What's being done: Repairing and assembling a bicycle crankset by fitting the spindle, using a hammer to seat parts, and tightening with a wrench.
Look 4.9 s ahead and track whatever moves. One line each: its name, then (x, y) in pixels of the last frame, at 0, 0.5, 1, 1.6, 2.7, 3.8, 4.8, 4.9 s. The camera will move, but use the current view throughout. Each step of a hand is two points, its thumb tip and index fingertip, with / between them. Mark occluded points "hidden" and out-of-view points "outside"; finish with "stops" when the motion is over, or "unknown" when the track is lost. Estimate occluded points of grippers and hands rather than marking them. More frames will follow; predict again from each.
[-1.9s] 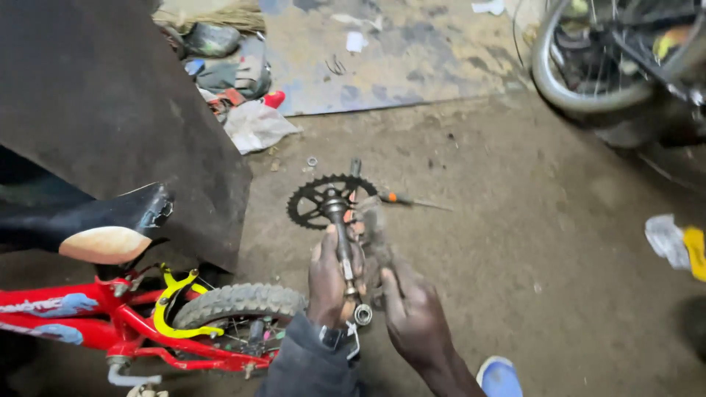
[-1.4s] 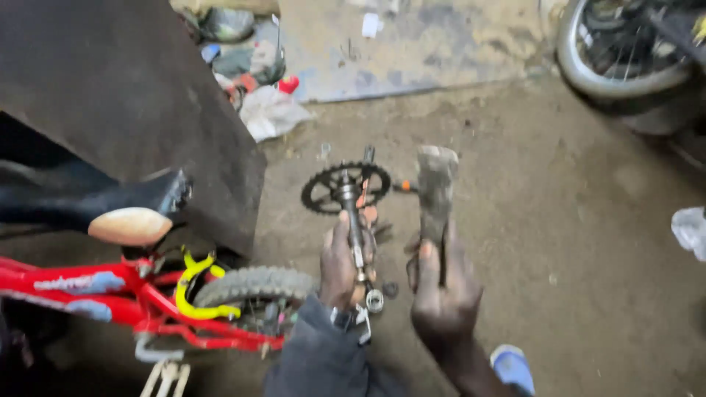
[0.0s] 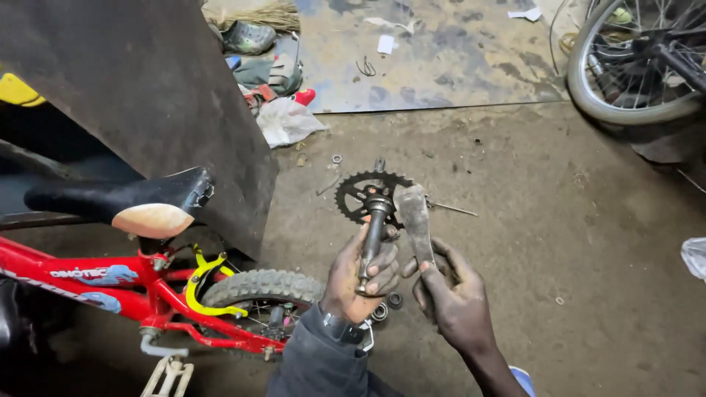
crank spindle with chainring: (377, 211) (375, 213) (369, 208) (390, 217) (437, 227) (437, 226) (425, 228) (429, 225)
flat flared metal chisel: (417, 226) (429, 221) (454, 227) (463, 191) (460, 240) (484, 214) (450, 236) (471, 218)
left hand: (365, 226)/(392, 233) (373, 230)/(372, 245) (368, 223)/(364, 242) (399, 253)/(400, 248) (429, 245)/(443, 248) (425, 242)/(428, 255) (418, 240)/(432, 246) (419, 240)/(425, 253)
right hand: (429, 271)/(428, 240) (435, 267)/(438, 227) (448, 256)/(447, 248) (470, 231)/(472, 199) (476, 296)/(475, 255) (498, 289)/(506, 243) (484, 286)/(472, 245) (498, 283)/(490, 240)

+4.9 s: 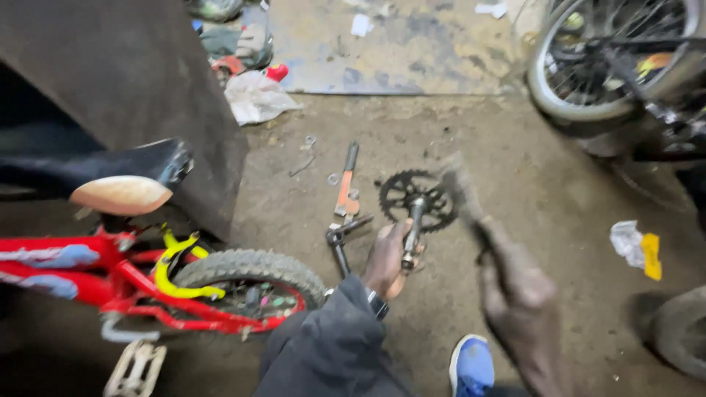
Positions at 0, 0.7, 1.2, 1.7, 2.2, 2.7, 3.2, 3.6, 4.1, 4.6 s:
crank spindle with chainring: (417, 208) (420, 205) (415, 187) (426, 193) (440, 235) (472, 257) (434, 260) (418, 262) (438, 274) (428, 271)
flat flared metal chisel: (468, 202) (440, 214) (507, 203) (544, 202) (510, 214) (527, 218) (485, 242) (500, 207) (499, 214) (483, 217)
left hand: (406, 223)/(412, 236) (409, 222)/(413, 231) (409, 220)/(428, 211) (428, 230)/(433, 225) (420, 286)/(428, 280) (480, 303)/(485, 280) (464, 291)/(467, 303) (439, 276)/(439, 289) (458, 297)/(452, 312) (452, 298)/(448, 307)
right hand: (490, 266)/(486, 225) (470, 267)/(464, 233) (552, 245)/(546, 225) (525, 253)/(519, 237) (512, 249)/(497, 258) (531, 261)/(529, 271) (501, 277)/(499, 295) (512, 250)/(517, 264) (520, 254)/(524, 270) (514, 260)/(511, 258)

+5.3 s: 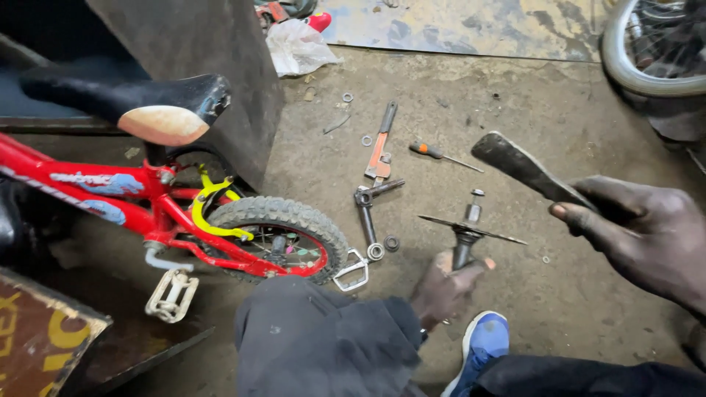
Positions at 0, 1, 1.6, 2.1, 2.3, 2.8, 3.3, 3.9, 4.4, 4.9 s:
crank spindle with chainring: (467, 232) (443, 227) (455, 302) (454, 329) (453, 330) (469, 279) (469, 201) (475, 188) (510, 207) (514, 212)
flat flared metal chisel: (529, 176) (532, 168) (530, 179) (519, 188) (537, 239) (505, 206) (445, 270) (448, 285) (447, 272) (445, 252)
left hand: (485, 266)/(474, 272) (435, 262)/(443, 245) (467, 249)/(459, 254) (475, 274)/(479, 271) (473, 271)/(475, 268) (446, 240)/(443, 241) (458, 230)/(447, 226) (482, 220)/(483, 228) (510, 240)/(524, 250) (520, 241)/(541, 255)
right hand: (564, 218)/(560, 202) (565, 214)/(569, 199) (567, 223)/(569, 207) (553, 226)/(553, 214) (575, 263)/(569, 249) (526, 233)/(516, 230) (470, 293)/(466, 284) (458, 272)/(460, 268) (541, 215)/(521, 233) (534, 208)/(512, 240)

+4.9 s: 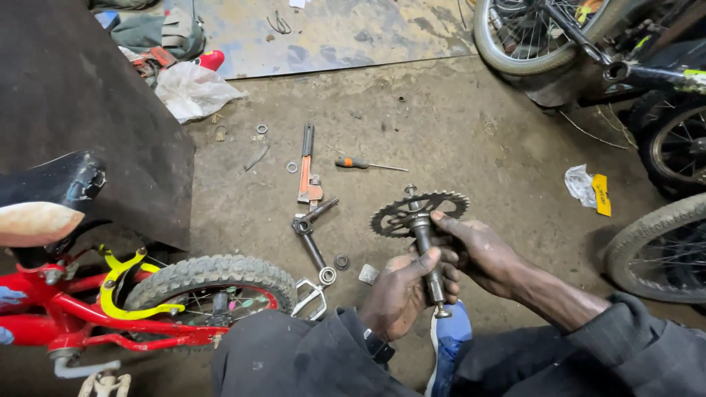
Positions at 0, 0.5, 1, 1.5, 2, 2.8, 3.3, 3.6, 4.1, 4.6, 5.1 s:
crank spindle with chainring: (419, 222) (412, 220) (427, 222) (435, 219) (437, 222) (441, 225) (441, 219) (436, 220) (422, 220) (417, 220) (376, 221)
left hand: (429, 251)/(452, 258) (427, 261)/(436, 259) (431, 270)/(429, 273) (439, 265)/(446, 261) (438, 268)/(459, 266) (441, 273)/(449, 265) (441, 270)/(454, 265) (439, 270)/(448, 268) (421, 256)/(434, 270) (418, 254)/(430, 269) (389, 251)/(394, 260)
right hand: (435, 214)/(424, 250) (446, 234)/(447, 244) (481, 245)/(462, 217) (488, 239)/(475, 214) (495, 239)/(477, 213) (500, 249)/(483, 222) (499, 245)/(484, 215) (493, 242)/(478, 217) (465, 226)/(461, 216) (457, 227)/(452, 222) (436, 228)/(431, 216)

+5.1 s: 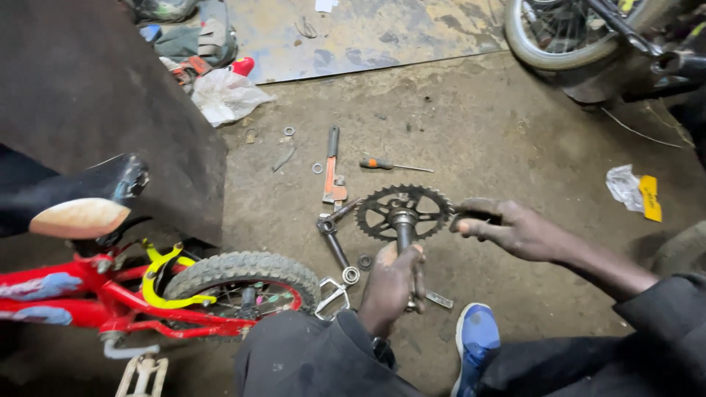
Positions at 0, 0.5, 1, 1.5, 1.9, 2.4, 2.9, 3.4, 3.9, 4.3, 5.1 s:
crank spindle with chainring: (404, 219) (298, 224) (290, 269) (289, 301) (295, 307) (291, 305) (291, 281) (274, 248) (251, 241) (269, 253) (309, 247)
orange pipe wrench: (332, 170) (332, 170) (332, 170) (332, 170) (327, 162) (340, 170) (353, 188) (316, 116) (317, 362) (256, 392) (284, 310)
left hand: (417, 249)/(422, 258) (316, 249)/(327, 260) (316, 325)/(309, 302) (319, 357)/(300, 335) (325, 363)/(308, 349) (321, 361)/(310, 342) (319, 331)/(314, 309) (301, 295)/(308, 283) (281, 283)/(284, 274) (284, 288)/(291, 280) (322, 281)/(328, 285)
right hand: (464, 227)/(459, 215) (416, 200)/(418, 194) (370, 186)/(365, 183) (340, 191)/(341, 186) (337, 196)/(321, 187) (360, 202)/(340, 187) (357, 205)/(356, 189) (367, 133)/(359, 105) (414, 268)/(408, 258) (382, 267)/(379, 247) (377, 251)/(397, 229)

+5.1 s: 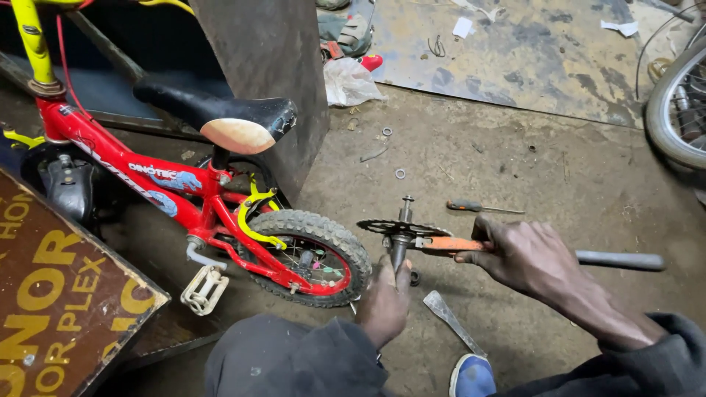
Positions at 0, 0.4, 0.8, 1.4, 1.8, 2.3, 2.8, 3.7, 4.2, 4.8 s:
crank spindle with chainring: (402, 234) (402, 235) (401, 228) (403, 223) (399, 209) (400, 219) (398, 226) (405, 224) (406, 228) (400, 202)
orange pipe wrench: (513, 250) (507, 253) (507, 243) (505, 239) (495, 230) (491, 233) (486, 236) (498, 243) (504, 242) (492, 226)
left hand: (404, 266)/(405, 272) (404, 262)/(402, 268) (404, 252)/(408, 263) (404, 257)/(387, 249) (398, 231)/(406, 243) (404, 243)/(408, 251) (406, 248)/(395, 250) (409, 244)/(405, 257) (409, 261)/(392, 254) (396, 220)/(403, 234)
right hand: (465, 260)/(492, 247) (463, 257)/(487, 241) (464, 251)/(479, 227) (462, 245)/(465, 203) (461, 238)/(484, 225) (458, 242)/(475, 224) (453, 248)/(477, 235) (459, 252)/(483, 239) (458, 250)/(478, 238) (459, 231)/(485, 220)

